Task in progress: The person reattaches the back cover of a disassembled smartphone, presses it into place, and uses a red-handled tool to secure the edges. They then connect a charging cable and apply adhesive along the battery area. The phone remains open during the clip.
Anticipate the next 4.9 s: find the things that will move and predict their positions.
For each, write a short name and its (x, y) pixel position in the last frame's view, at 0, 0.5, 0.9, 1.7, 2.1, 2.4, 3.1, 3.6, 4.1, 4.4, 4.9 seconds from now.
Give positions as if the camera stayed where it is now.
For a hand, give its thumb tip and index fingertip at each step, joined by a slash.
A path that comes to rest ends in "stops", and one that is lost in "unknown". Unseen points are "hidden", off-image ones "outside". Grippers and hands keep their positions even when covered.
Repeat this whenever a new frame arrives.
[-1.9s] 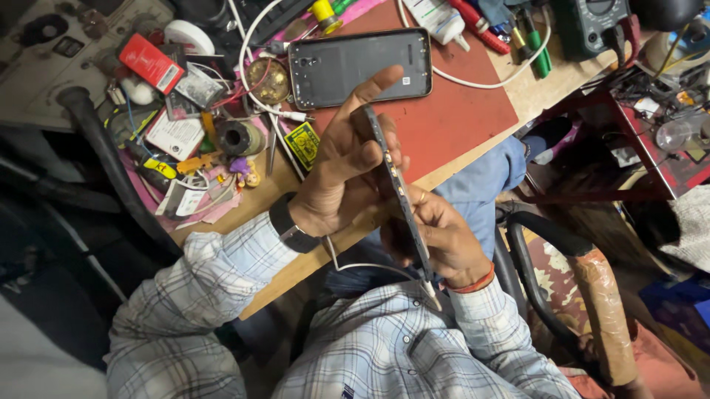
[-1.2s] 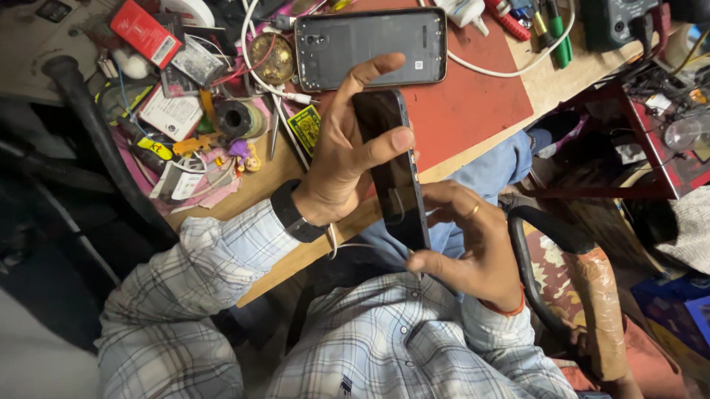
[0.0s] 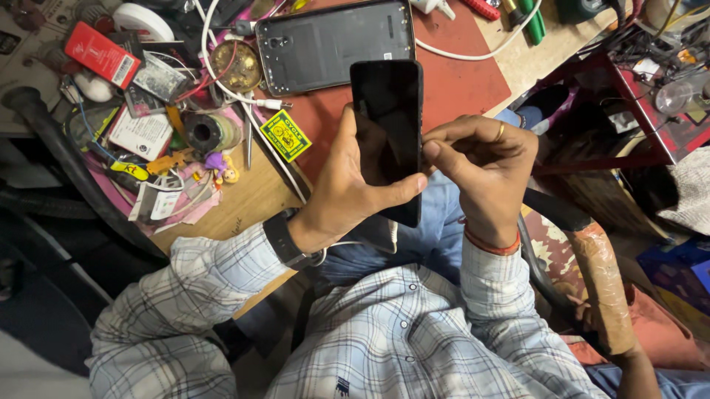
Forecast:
smartphone with open back: (388, 141) (392, 144) (395, 146) (401, 145) (403, 136) (417, 137) (434, 146) (371, 166) (353, 155) (389, 142) (402, 147)
white battery with yellow edges: hidden hidden hidden hidden hidden hidden hidden (370, 188) (365, 177) (408, 153) (419, 147)
white charging cable: (361, 243) (361, 242) (359, 241) (394, 244) (396, 241) (400, 244) (418, 240) (378, 283) (408, 259) (379, 225) (411, 207)
left hand: (422, 182)/(398, 118) (424, 187)/(403, 108) (426, 190)/(403, 107) (430, 187)/(404, 115) (417, 158)/(401, 110) (391, 140)/(405, 104) (389, 135)/(422, 120) (349, 126)/(431, 129) (261, 114)/(406, 106) (305, 87)/(369, 67) (388, 187)/(396, 106)
right hand: (431, 144)/(436, 139) (432, 151)/(438, 145) (434, 153)/(437, 145) (439, 149)/(442, 142) (450, 155)/(444, 143) (439, 169)/(445, 149) (448, 188)/(461, 170) (380, 264)/(389, 210) (409, 217)/(408, 176) (461, 166)/(452, 137) (471, 123)/(450, 112)

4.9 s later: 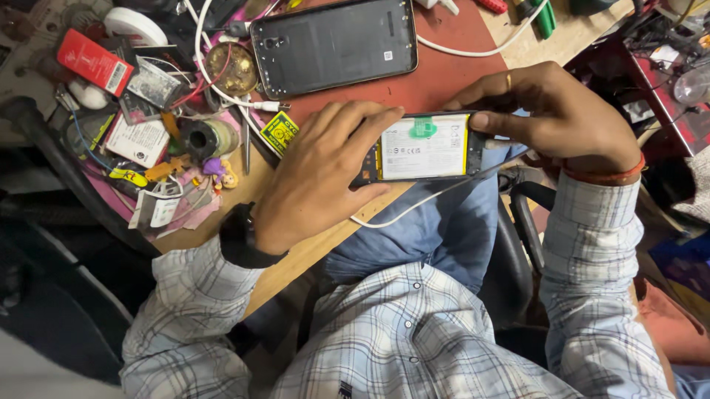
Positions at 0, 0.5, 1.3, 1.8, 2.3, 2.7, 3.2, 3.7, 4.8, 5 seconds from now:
smartphone with open back: (405, 147) (393, 142) (393, 133) stops
white battery with yellow edges: (423, 147) (408, 138) (408, 127) stops
white glue tube: outside outside outside (518, 36) (450, 250) (398, 247) (357, 221) (388, 256) (405, 241) (408, 242)
white charging cable: (416, 206) (415, 200) (436, 175) stops
left hand: (390, 191)/(397, 109) (384, 184)/(376, 102) (395, 180)/(379, 95) (412, 170)/(416, 120) (434, 265)/(464, 229) (407, 218)/(415, 184) (396, 203)/(395, 167) (408, 275)/(407, 214) (424, 235)/(446, 215) (426, 239)/(435, 225)
right hand: (477, 124)/(455, 111) (450, 104)/(435, 85) outside (620, 61)/(625, 79) (467, 256)/(478, 239) (469, 276)/(470, 260) (485, 291)/(484, 262) (466, 266)/(471, 253) (460, 191)/(457, 173) (452, 202)/(448, 191)

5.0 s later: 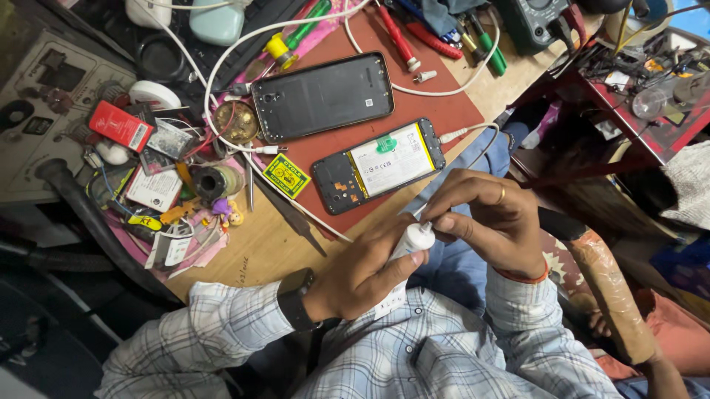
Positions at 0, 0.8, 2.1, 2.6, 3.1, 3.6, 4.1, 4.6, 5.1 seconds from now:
white glue tube: (404, 262) (400, 300) (370, 305) (404, 276) (411, 282) (415, 277) (415, 263) (432, 252) (494, 237)
left hand: (419, 256)/(428, 244) (428, 285)/(468, 290) (399, 288)/(441, 349) (417, 292)/(430, 269) (419, 298)/(430, 275) (416, 298)/(451, 259) (429, 260)/(440, 233) (424, 248)/(432, 235) (437, 250)/(433, 216)
right hand: (440, 221)/(435, 212) (523, 195)/(516, 205) (455, 255)/(455, 252) (458, 250)/(456, 257) (471, 255)/(463, 262) (618, 201)/(596, 220) (514, 223)/(530, 220) (408, 288)/(428, 273) (487, 238)/(486, 215)

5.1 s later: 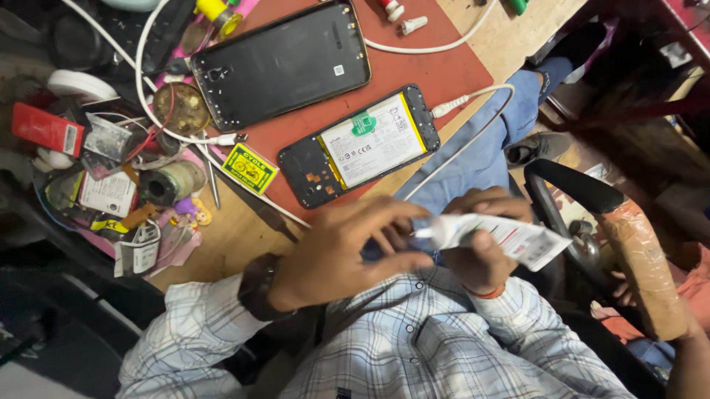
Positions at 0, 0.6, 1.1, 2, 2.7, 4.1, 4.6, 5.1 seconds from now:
white battery with yellow edges: (373, 141) (373, 141) (378, 140) (369, 140) (368, 147) (358, 152) stops
white glue tube: (496, 236) (548, 207) (557, 182) (517, 160) (582, 136) (457, 128) (471, 150) (479, 153)
left hand: (420, 260)/(417, 216) (366, 128)/(362, 113) (353, 121)/(356, 112) (374, 127)/(355, 101) (406, 171)/(390, 95) (400, 178)/(378, 103) (400, 176)/(382, 97) (395, 177)/(376, 104)
right hand: (487, 235)/(490, 204) (549, 205)/(537, 174) (559, 185)/(538, 145) (511, 160)/(493, 118) (557, 131)/(547, 93) (441, 110)/(442, 70) (448, 133)/(446, 89) (456, 140)/(448, 98)

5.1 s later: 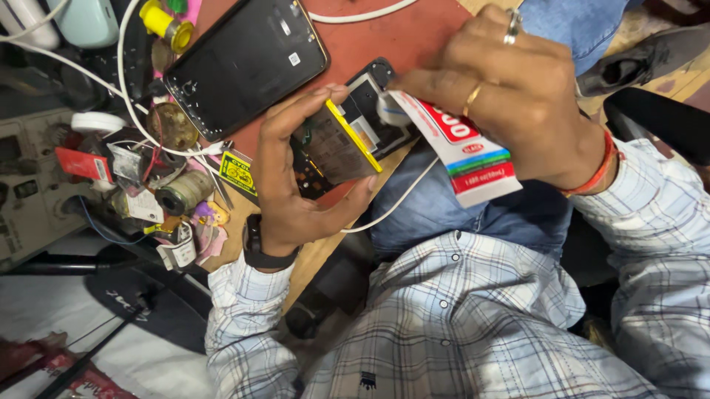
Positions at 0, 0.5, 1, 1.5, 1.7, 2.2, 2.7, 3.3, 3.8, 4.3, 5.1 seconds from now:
white battery with yellow edges: (337, 142) (319, 139) (320, 147) (323, 149) (329, 153) (332, 151) (349, 135) (349, 128) stops
white glue tube: (455, 142) (374, 155) (386, 144) (390, 165) (399, 172) (459, 151) (477, 202) (475, 208) (475, 211) (471, 211) (465, 187)
left hand: (370, 173)/(319, 102) (370, 180)/(303, 105) (351, 173)/(303, 105) (356, 177)/(302, 105) (363, 178)/(302, 105) (365, 175)/(306, 105) (376, 164)/(335, 88) (383, 161)/(334, 82) (369, 154)/(325, 84) (304, 118)/(305, 93) (297, 135)/(312, 97)
right hand: (427, 128)/(404, 78) (379, 113)/(361, 89) (387, 117)/(369, 85) (380, 137)/(358, 110) (389, 145)/(367, 115) (409, 139)/(394, 112) (462, 225)/(417, 167) (452, 198)/(413, 176) (449, 200)/(409, 175) (446, 202)/(409, 177) (423, 182)/(400, 150)

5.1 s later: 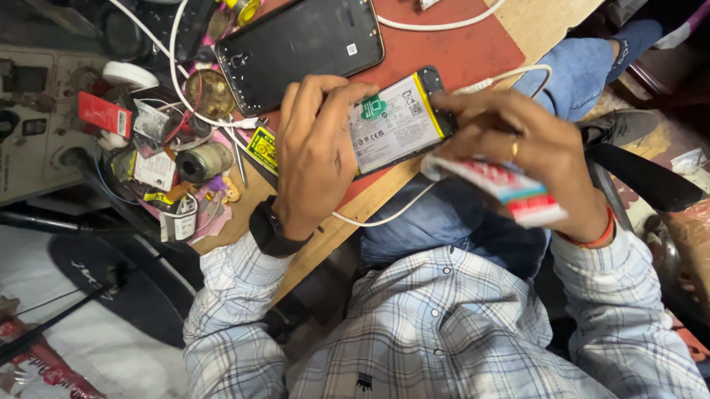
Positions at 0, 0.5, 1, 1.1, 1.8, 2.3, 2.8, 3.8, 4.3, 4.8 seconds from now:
white glue tube: (497, 186) (479, 151) (482, 148) (483, 145) (490, 141) (491, 141) (484, 141) (496, 146) (509, 141) (615, 120)
left hand: (341, 121)/(367, 87) (341, 122)/(363, 102) (339, 117)/(359, 82) (347, 108)/(361, 81) (365, 101)/(355, 98) (367, 100)/(357, 91) (382, 95)/(368, 87) (391, 90)/(378, 84) (387, 106)/(378, 91) (358, 169)/(375, 149)
right hand: (458, 178)/(442, 146) (447, 167)/(430, 142) (440, 165)/(430, 141) (441, 163)/(432, 140) (444, 164)/(436, 143) (447, 163)/(435, 140) (441, 163)/(434, 140) (446, 168)/(443, 144) (458, 157)/(454, 137) (544, 132)/(554, 120)

